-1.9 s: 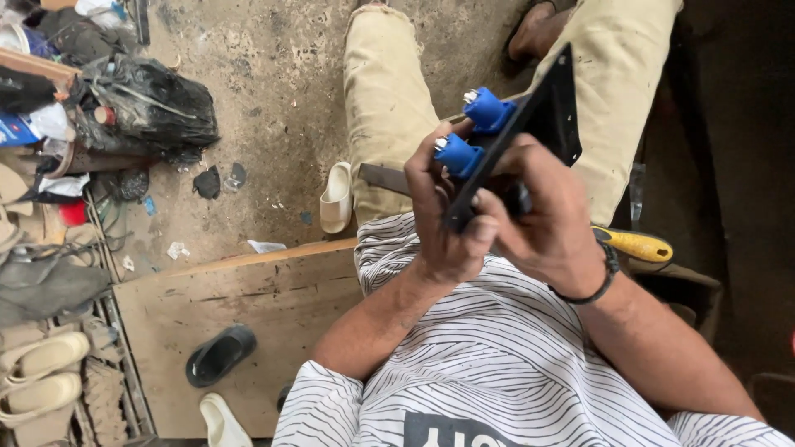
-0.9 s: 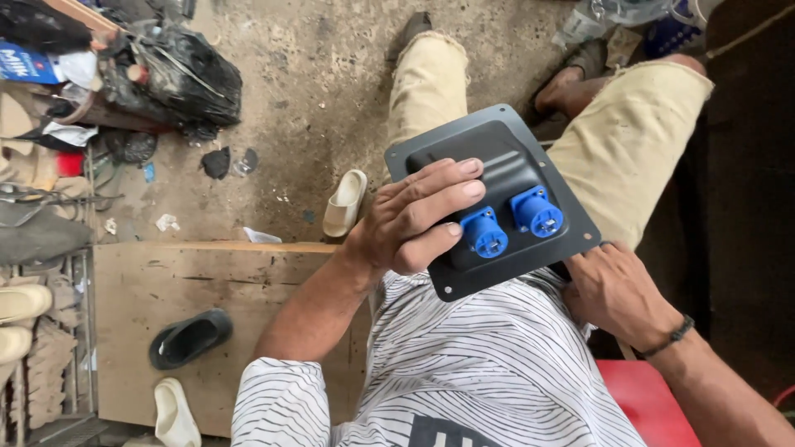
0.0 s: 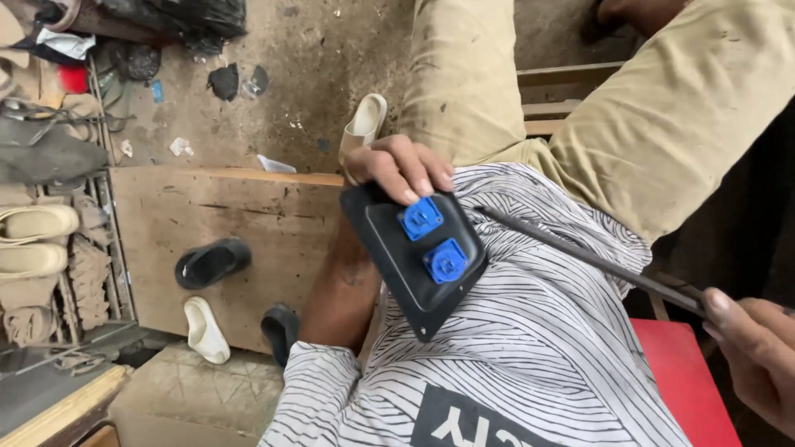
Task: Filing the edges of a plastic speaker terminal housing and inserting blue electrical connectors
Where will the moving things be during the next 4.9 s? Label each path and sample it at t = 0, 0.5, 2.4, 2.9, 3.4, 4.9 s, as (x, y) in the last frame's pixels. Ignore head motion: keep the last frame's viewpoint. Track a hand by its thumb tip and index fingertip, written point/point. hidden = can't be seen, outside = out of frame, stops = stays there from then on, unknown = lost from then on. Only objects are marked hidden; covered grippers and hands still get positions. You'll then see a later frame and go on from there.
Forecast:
black terminal housing with blue connectors: (420, 255) (434, 244) (469, 258) (471, 258) (538, 123) (558, 101)
metal file with yellow handle: (634, 278) (629, 286) (673, 278) (684, 275) (626, 203) (701, 234)
left hand: (394, 202)/(409, 201) (431, 190)/(440, 196) (484, 222)/(477, 223) (479, 229)/(480, 224) (490, 93)/(490, 79) (557, 74)/(531, 39)
right hand: (722, 325)/(713, 284) (730, 323)/(721, 324) (737, 335)/(731, 292) (719, 331)/(713, 302) (608, 231)/(611, 177) unknown

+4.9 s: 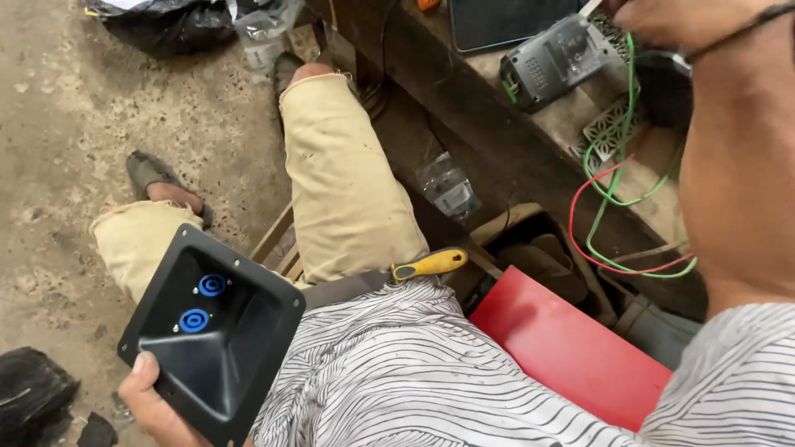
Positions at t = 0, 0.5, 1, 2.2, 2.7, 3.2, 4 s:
black terminal housing with blue connectors: (214, 333) (269, 260) (261, 273) (211, 294) (227, 285) (238, 279) (231, 278)
left hand: (175, 346)/(157, 326) (184, 310)/(206, 289) (194, 325)/(220, 296) (231, 380)/(188, 346) (242, 374)/(192, 345) (252, 369)/(199, 342) (235, 372)/(214, 349)

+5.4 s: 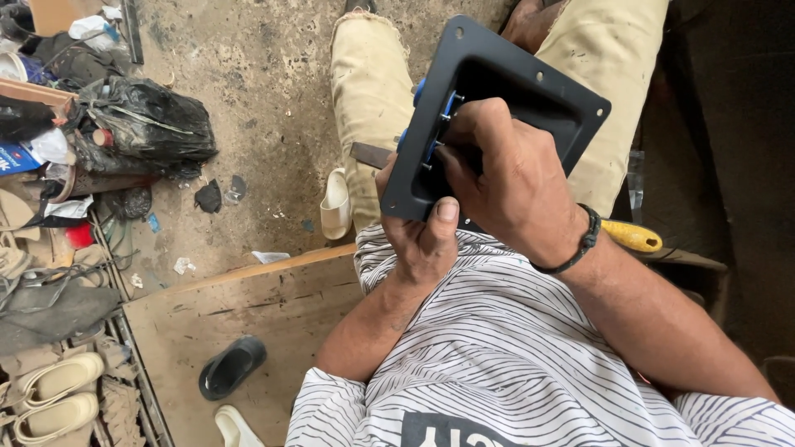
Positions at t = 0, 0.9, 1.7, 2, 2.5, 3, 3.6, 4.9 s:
black terminal housing with blue connectors: (494, 114) (501, 121) (504, 127) (505, 157) (488, 173) (491, 163) (506, 146) (507, 144)
left hand: (448, 204)/(414, 156) (454, 207)/(423, 155) (461, 198)/(434, 149) (465, 191)/(459, 170) (428, 155)/(449, 155) (437, 165)/(444, 146) (457, 204)/(448, 156) (464, 207)/(452, 158)
right hand: (447, 148)/(462, 129) (456, 148)/(470, 127) (467, 144)/(471, 149) (478, 165)/(481, 165) (499, 172)/(504, 165) (504, 181)/(513, 171) (467, 160)/(481, 167) (467, 159)/(484, 166)

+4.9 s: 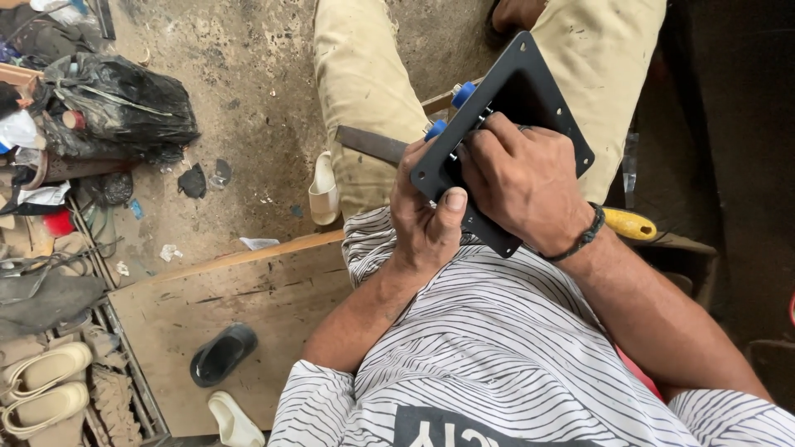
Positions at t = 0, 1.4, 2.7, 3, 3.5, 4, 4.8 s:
black terminal housing with blue connectors: (503, 127) (410, 249) (390, 317) (394, 316) (393, 315) (479, 172) (484, 135)
metal file with yellow handle: (379, 147) (539, 206) (573, 265) (574, 262) (581, 257) (382, 138) (619, 217)
left hand: (457, 195)/(444, 142) (346, 213)/(378, 192) (353, 274)/(390, 241) (385, 250)/(398, 241) (374, 259)/(398, 238) (426, 181)/(410, 169) (417, 177)/(409, 138)
right hand: (460, 142)/(478, 150) (561, 222)/(541, 192) (645, 259)/(616, 246) (652, 253)/(622, 242) (646, 252)/(624, 231) (548, 194)/(544, 158) (455, 157)/(453, 153)

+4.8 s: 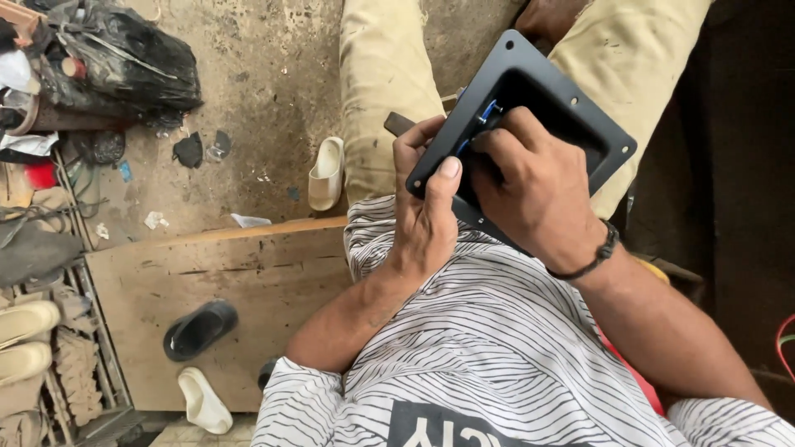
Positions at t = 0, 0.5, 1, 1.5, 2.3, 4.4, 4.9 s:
black terminal housing with blue connectors: (522, 130) (530, 128) (584, 120) outside outside outside outside
black terminal housing with blue connectors: hidden hidden outside outside outside (711, 35) (648, 58)
left hand: (450, 164)/(442, 125) (435, 167)/(429, 126) (491, 103)/(492, 81) outside outside outside outside/(544, 16)
right hand: (484, 151)/(483, 147) (470, 153)/(477, 154) (595, 110)/(609, 106) outside outside unknown

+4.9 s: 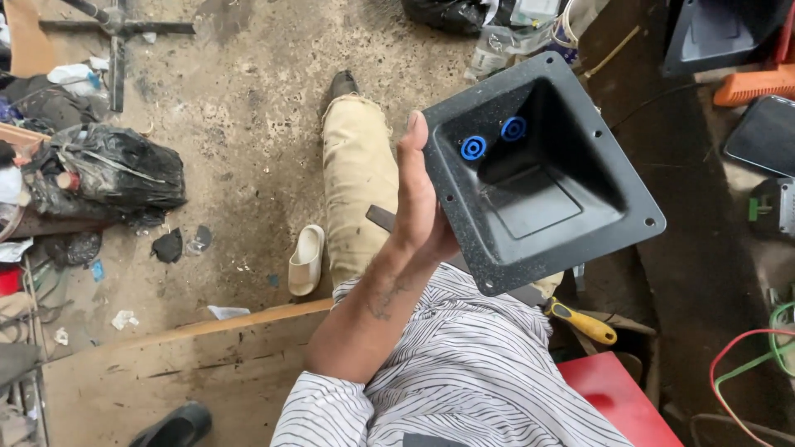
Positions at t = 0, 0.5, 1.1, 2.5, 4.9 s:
black terminal housing with blue connectors: (537, 174) (530, 186) (515, 187) (529, 162) (515, 188)
left hand: (414, 119)/(467, 149) (425, 154)/(485, 117) (421, 196)/(459, 138) (457, 229)/(463, 139) (417, 161)/(474, 135)

